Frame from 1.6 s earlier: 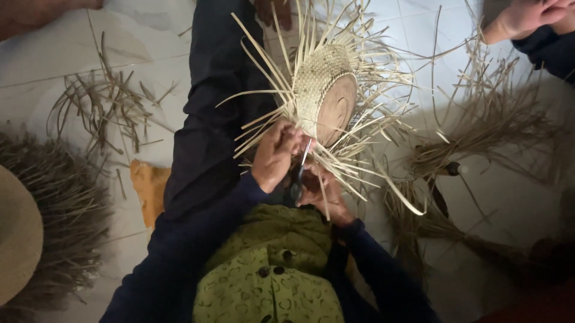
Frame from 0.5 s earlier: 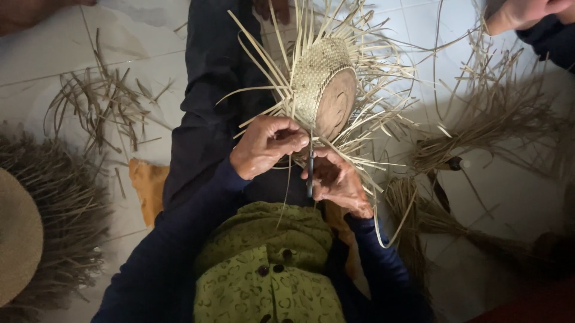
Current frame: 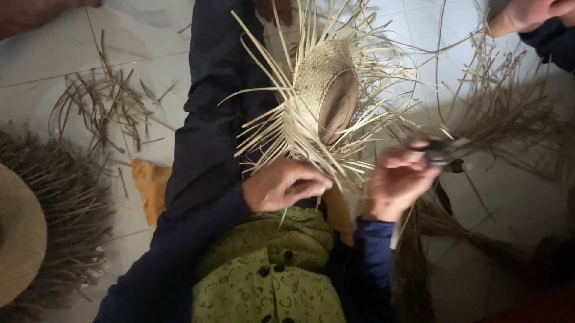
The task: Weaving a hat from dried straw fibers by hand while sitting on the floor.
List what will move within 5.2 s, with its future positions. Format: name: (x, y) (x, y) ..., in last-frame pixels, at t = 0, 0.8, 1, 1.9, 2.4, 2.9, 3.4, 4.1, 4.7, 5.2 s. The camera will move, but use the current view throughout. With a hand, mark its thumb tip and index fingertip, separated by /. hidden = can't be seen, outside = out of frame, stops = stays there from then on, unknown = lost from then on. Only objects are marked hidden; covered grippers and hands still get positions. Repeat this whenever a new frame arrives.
small scissors with dark green handles: (437, 152) (252, 171) (243, 183) (249, 189) stops
left hand: (322, 186)/(328, 186) (260, 173)/(256, 182) (249, 186)/(234, 197) (294, 98)/(287, 95) (297, 103)/(284, 98) (294, 108)/(292, 99) (293, 113)/(293, 95) (293, 109)/(291, 110) (296, 107)/(294, 106) (302, 106)/(298, 114)
right hand: (442, 155)/(444, 138) (267, 193)/(262, 176) (292, 164)/(287, 150) (313, 125)/(300, 109) (303, 97)/(290, 88) (342, 63)/(343, 63) (298, 96)/(295, 91) (253, 129)/(245, 127) (235, 135)/(235, 143) (216, 139)/(223, 152)

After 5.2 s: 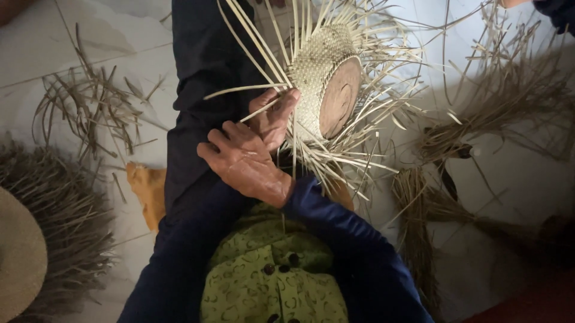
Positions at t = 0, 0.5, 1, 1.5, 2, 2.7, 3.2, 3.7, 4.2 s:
left hand: (299, 92)/(296, 101) (263, 100)/(278, 103) (200, 109)/(200, 100) (285, 95)/(283, 91) (286, 95)/(281, 84) (286, 93)/(278, 94) (277, 90)/(274, 94) (274, 94)/(279, 95) (277, 96)/(278, 95)
right hand: (205, 139)/(214, 152) (201, 146)/(205, 155) (297, 92)/(273, 88) (300, 76)/(289, 73) (293, 76)/(285, 77) (301, 86)/(299, 81) (285, 92)/(284, 90) (277, 93)/(280, 84) (284, 98)/(286, 99)

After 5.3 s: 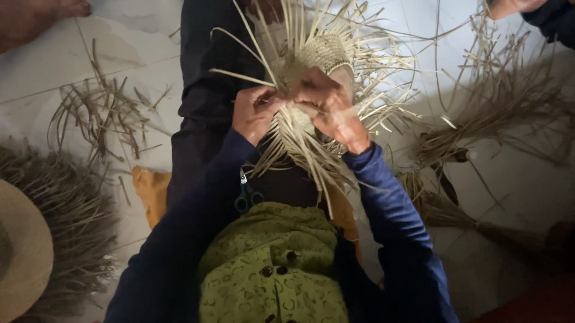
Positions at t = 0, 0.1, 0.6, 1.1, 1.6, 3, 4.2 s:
left hand: (281, 102)/(281, 99) (282, 101)/(280, 99) (289, 98)/(281, 94) (290, 98)/(283, 95) (287, 100)/(283, 95) (293, 92)/(286, 91) (279, 96)/(278, 98)
right hand: (298, 103)/(295, 100) (307, 92)/(299, 85) (291, 97)/(291, 96) (291, 80)/(285, 78) (292, 96)/(293, 92) (246, 129)/(242, 130) (300, 105)/(297, 98)

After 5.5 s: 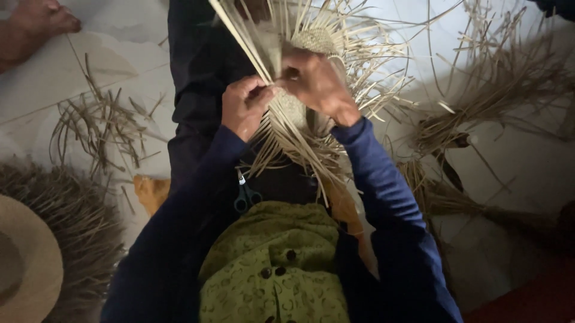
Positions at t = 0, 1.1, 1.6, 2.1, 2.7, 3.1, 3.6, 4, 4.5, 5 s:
left hand: (273, 92)/(270, 89) (272, 84)/(267, 89) (267, 96)/(268, 92) (261, 96)/(264, 93) (266, 93)/(260, 92) (267, 94)/(266, 88) (269, 93)/(266, 88) (266, 92)/(269, 87) (275, 88)/(268, 94) (278, 90)/(271, 86)
right hand: (281, 80)/(283, 78) (255, 119)/(242, 118) (303, 75)/(293, 75) (269, 95)/(266, 86) (271, 76)/(272, 74) (327, 105)/(287, 68) (271, 69)/(267, 67) (323, 122)/(295, 93) (272, 76)/(275, 71) (293, 82)/(288, 84)

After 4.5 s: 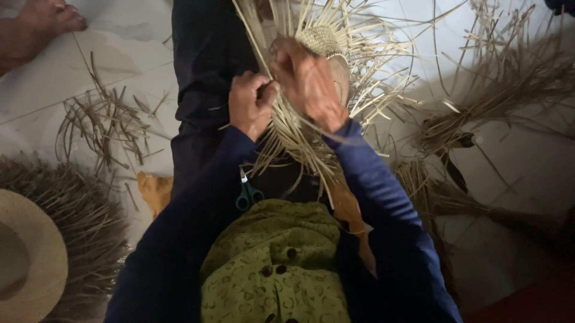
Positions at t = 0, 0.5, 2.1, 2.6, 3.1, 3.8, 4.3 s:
left hand: (278, 84)/(271, 91) (281, 86)/(274, 83) (270, 91)/(271, 89) (266, 78)/(271, 84) (269, 80)/(267, 77) stops
right hand: (274, 73)/(277, 67) (296, 78)/(291, 81) (283, 97)/(278, 71) (276, 102)/(270, 72) (280, 89)/(276, 86) (274, 79)/(275, 77) (275, 78)/(275, 69)

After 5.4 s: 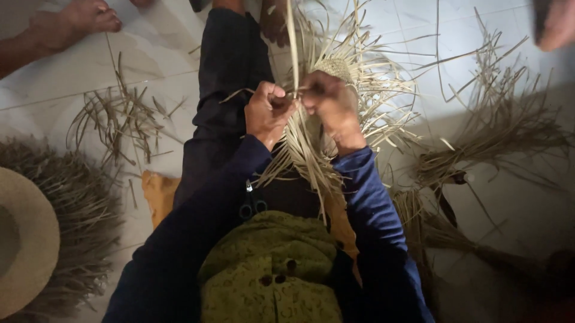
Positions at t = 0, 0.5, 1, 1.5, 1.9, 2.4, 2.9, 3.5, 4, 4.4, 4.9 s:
left hand: (294, 102)/(281, 97) (293, 101)/(285, 97) (285, 102)/(286, 104) (286, 104)/(283, 94) (291, 104)/(286, 108) (293, 109)/(288, 93) (294, 101)/(287, 98) (288, 98)/(286, 94) (293, 101)/(293, 99) (295, 98)/(292, 101) (296, 138)/(294, 134)
right hand: (297, 95)/(302, 97) (242, 153)/(239, 150) (344, 100)/(335, 87) (318, 110)/(308, 115) (296, 85)/(290, 79) (301, 92)/(295, 91) (311, 93)/(309, 83) (305, 92)/(294, 84) (310, 79)/(310, 84) (319, 127)/(305, 119) (302, 78)/(302, 79)

